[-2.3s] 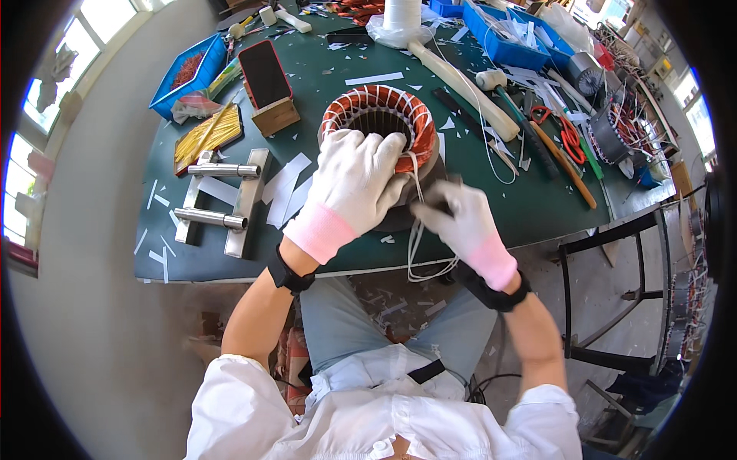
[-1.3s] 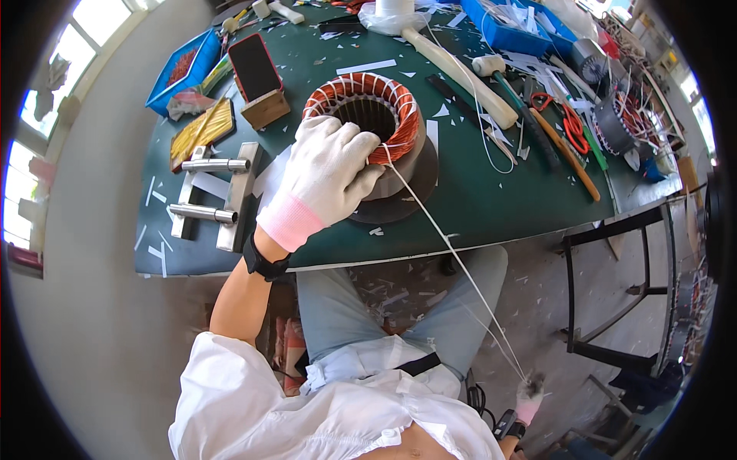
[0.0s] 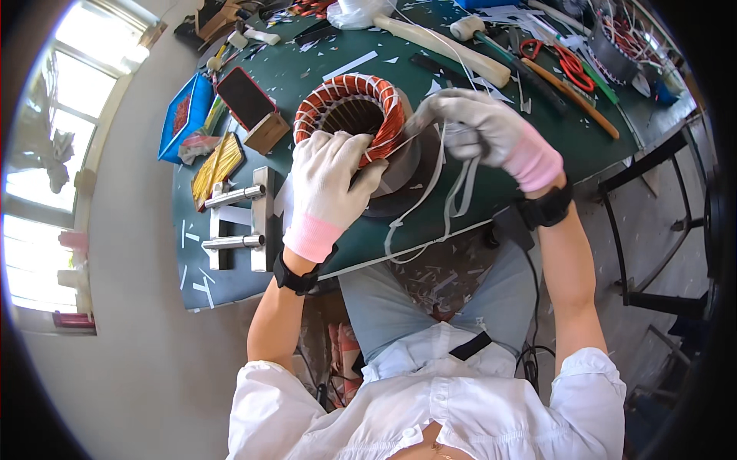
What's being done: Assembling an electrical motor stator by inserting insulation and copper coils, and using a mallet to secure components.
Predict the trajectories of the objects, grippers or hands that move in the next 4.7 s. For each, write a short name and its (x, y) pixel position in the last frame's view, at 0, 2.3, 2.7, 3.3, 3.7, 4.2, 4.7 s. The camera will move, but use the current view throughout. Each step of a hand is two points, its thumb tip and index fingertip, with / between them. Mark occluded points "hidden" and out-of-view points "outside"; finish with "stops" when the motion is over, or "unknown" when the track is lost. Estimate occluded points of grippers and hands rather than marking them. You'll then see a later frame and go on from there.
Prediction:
motor stator with copper windings: (355, 129) (360, 133) (355, 126) (360, 125) (368, 102) (353, 127) (347, 109)
white lacing cord: (438, 184) (418, 239) (441, 195) (415, 181) (383, 188) (454, 206) (423, 276)
left hand: (376, 169)/(369, 145) (368, 176)/(375, 160) (380, 164)/(369, 145) (369, 164)/(354, 114) (353, 147)/(332, 104) (374, 167)/(380, 157) (371, 177)/(375, 169)
right hand: (443, 100)/(431, 116) (426, 171)/(411, 194) (478, 106)/(467, 88) (431, 191)/(434, 154) (378, 162)/(368, 129) (552, 190)/(546, 179) (394, 155)/(376, 168)

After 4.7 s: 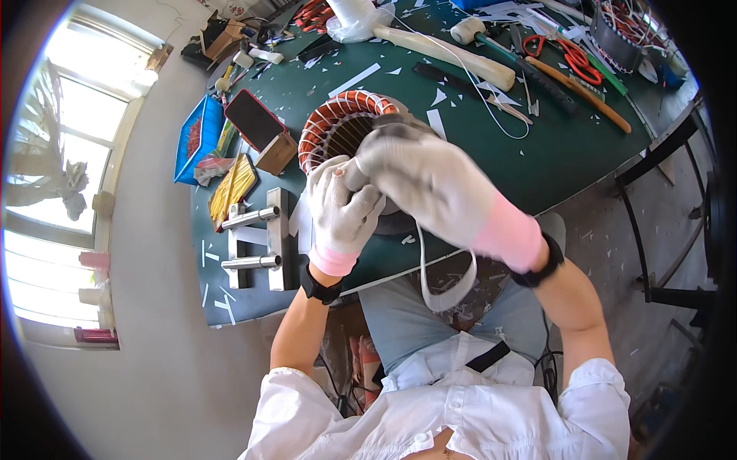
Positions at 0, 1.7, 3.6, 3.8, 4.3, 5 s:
motor stator with copper windings: (349, 129) (362, 145) (358, 143) (361, 142) (365, 143) (369, 133)
white lacing cord: (428, 293) (418, 236) (465, 148) (513, 196) (409, 245) (433, 174)
left hand: (379, 194)/(381, 187) (373, 173)/(346, 117) (376, 178)/(367, 161) (376, 174)/(371, 156) (371, 175)/(334, 108) (391, 175)/(384, 144)
right hand: (393, 176)/(377, 189) (440, 239)/(419, 222) (508, 110)/(503, 91) (419, 183)/(407, 147) (414, 221)/(394, 212) (443, 185)/(448, 160)

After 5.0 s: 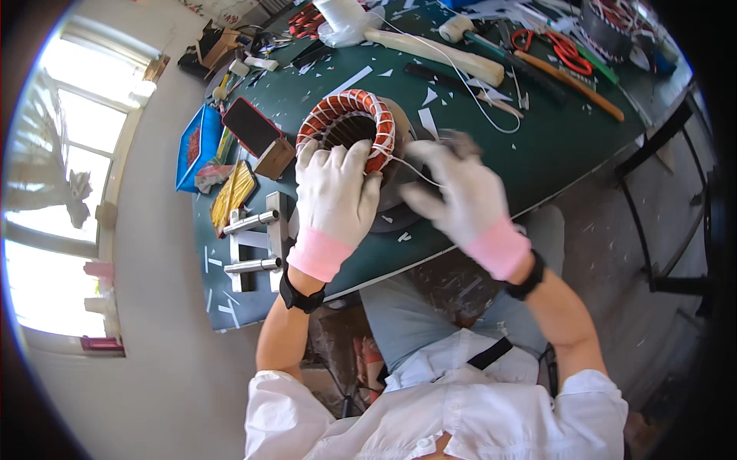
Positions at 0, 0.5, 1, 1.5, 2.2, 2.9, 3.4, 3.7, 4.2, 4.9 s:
motor stator with copper windings: (351, 136) (350, 138) (361, 136) (362, 132) (363, 133) (361, 135) (358, 140) (365, 134) (350, 145) (354, 152)
white lacing cord: (417, 171) (460, 244) (468, 175) (424, 174) (427, 191) (416, 153) (416, 208) (504, 201) (425, 212) (426, 201)
left hand: (375, 175)/(366, 145) (376, 180)/(362, 162) (375, 181)/(361, 164) (371, 180)/(363, 160) (373, 178)/(364, 160) (371, 180)/(362, 165) (373, 185)/(359, 173) (379, 172)/(367, 155) (374, 172)/(366, 140) (398, 167)/(396, 158)
right hand: (427, 182)/(431, 157) (391, 165)/(378, 174) (466, 101)/(452, 96) (417, 142)/(408, 108) (388, 170)/(365, 170) (437, 140)/(421, 125) (565, 183)/(559, 189) (643, 215)/(641, 207) (608, 143)/(616, 139) (567, 75)/(565, 66)

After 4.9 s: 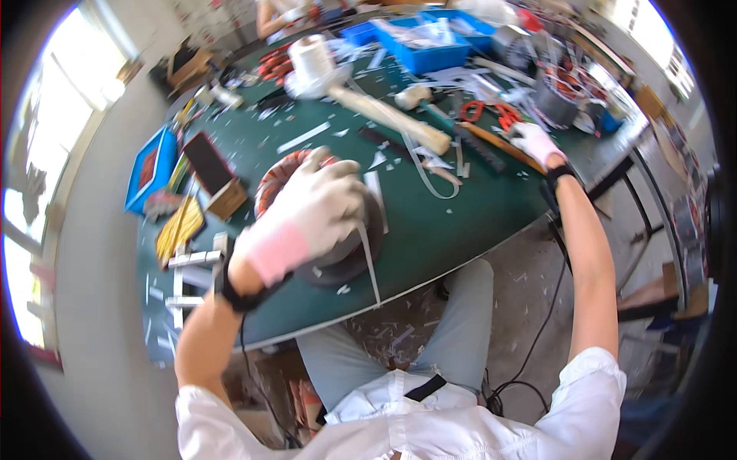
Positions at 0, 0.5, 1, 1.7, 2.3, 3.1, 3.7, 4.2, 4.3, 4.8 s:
white lacing cord: (370, 259) (384, 256) (381, 276) (379, 274) (379, 273) (378, 273) (375, 275) (373, 277) (372, 277) (382, 283)
green lighter: hidden (458, 140) (373, 218) (378, 216) (375, 215) (375, 215) (374, 215) (371, 216) (369, 217) (373, 212)
left hand: (347, 227)/(346, 218) (364, 202)/(365, 199) (383, 196)/(380, 187) (379, 197)/(380, 198) (378, 195)/(378, 195) (384, 200)/(381, 191) (381, 193)/(381, 190) (380, 181)/(382, 180) (380, 180)/(382, 179) (368, 164)/(372, 160)
right hand: (512, 143)/(511, 135) (462, 155)/(455, 141) (358, 226)/(370, 219) (358, 220)/(370, 222) (358, 224)/(370, 219) (358, 224)/(368, 219) (357, 225)/(365, 217) (354, 225)/(366, 214) (353, 226)/(367, 215) (369, 215)/(382, 200)

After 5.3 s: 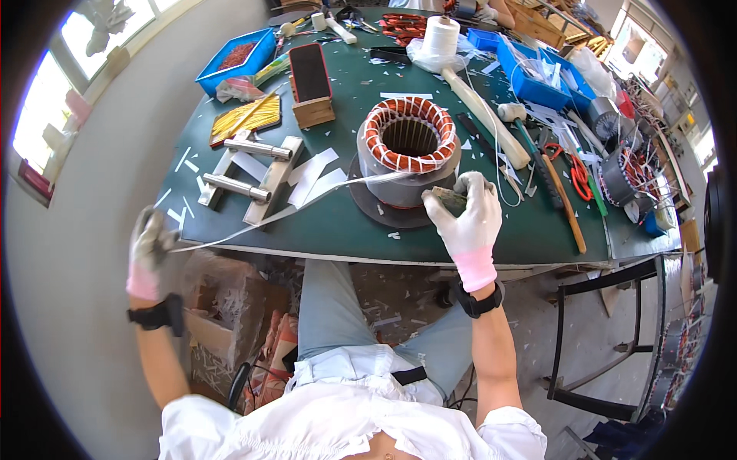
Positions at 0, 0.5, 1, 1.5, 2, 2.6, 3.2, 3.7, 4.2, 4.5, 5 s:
green lighter: (449, 199) (438, 188) (448, 181) (474, 181) (478, 161) stops
pale wooden stick: (487, 117) (487, 117) (487, 117) (487, 117) (474, 108) (551, 189) (533, 90) (461, 102) (441, 117) (443, 106) (459, 67)
left hand: (151, 211)/(157, 206) (129, 255)/(116, 240) (309, 203)/(307, 173) (386, 171)/(377, 123) (376, 151)/(378, 141) (377, 114)/(367, 103) (394, 128)/(401, 128) (376, 184)/(366, 137) (370, 166)/(372, 134) (375, 182)/(356, 145) (386, 177)/(368, 147)
right hand: (429, 195)/(459, 191) (420, 182)/(446, 180) (426, 171)/(447, 173) (454, 174)/(477, 181) (498, 148)/(502, 136) (584, 232)/(569, 225) (532, 135)/(527, 133) (496, 171)/(506, 150) (481, 168)/(493, 151) (478, 168)/(491, 150) (493, 126)/(504, 121)

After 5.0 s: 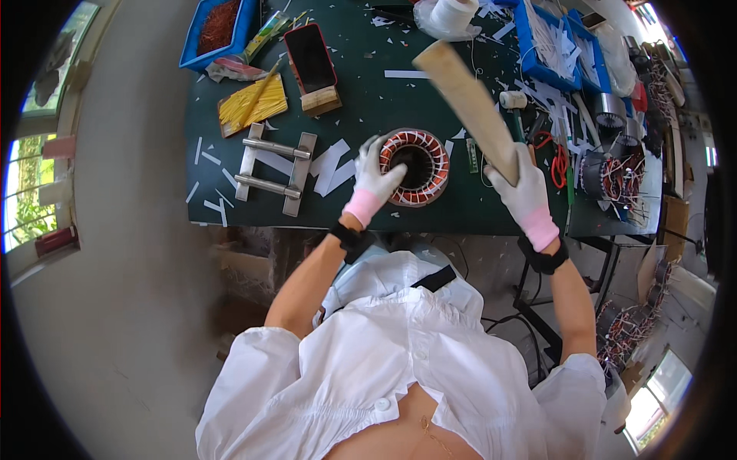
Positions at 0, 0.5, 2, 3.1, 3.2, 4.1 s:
pale wooden stick: (472, 112) (451, 150) (478, 138) stops
white-headed mallet with green handle: (518, 124) (518, 124) (463, 121) (510, 75) (521, 61) (452, 162)
left hand: (397, 169)/(384, 138) (402, 177)/(378, 139) (392, 176)/(369, 155) (382, 168)/(369, 148) (382, 169)/(370, 149) (382, 158)/(372, 137)
right hand: (485, 170)/(500, 155) (474, 193)/(492, 172) (508, 142)/(508, 135) (505, 139)/(510, 135) (511, 126)/(514, 124) (497, 175)/(506, 167)

